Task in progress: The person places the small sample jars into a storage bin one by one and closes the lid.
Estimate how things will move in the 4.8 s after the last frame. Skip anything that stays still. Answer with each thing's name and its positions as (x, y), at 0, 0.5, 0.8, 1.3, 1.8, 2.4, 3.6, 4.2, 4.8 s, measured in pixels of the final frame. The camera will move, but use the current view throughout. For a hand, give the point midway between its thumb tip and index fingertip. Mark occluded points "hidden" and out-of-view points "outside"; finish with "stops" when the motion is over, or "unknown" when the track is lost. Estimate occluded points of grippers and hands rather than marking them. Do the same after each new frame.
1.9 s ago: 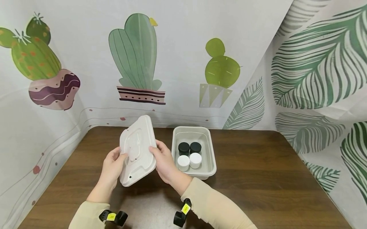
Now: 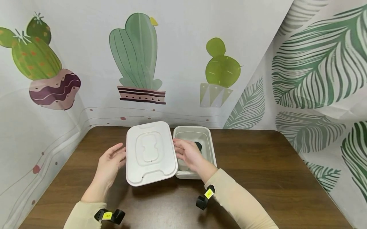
white storage bin lid: (151, 153) (155, 153) (158, 152) (163, 152) (169, 151) (176, 150) (188, 148) (192, 148) (195, 149)
left hand: (124, 148) (128, 147) (132, 147) (136, 146) (143, 143) (146, 138) (161, 137) (168, 136) (173, 136)
right hand: (175, 141) (179, 141) (183, 141) (188, 141) (195, 141) (202, 140) (213, 140) (217, 140) (218, 142)

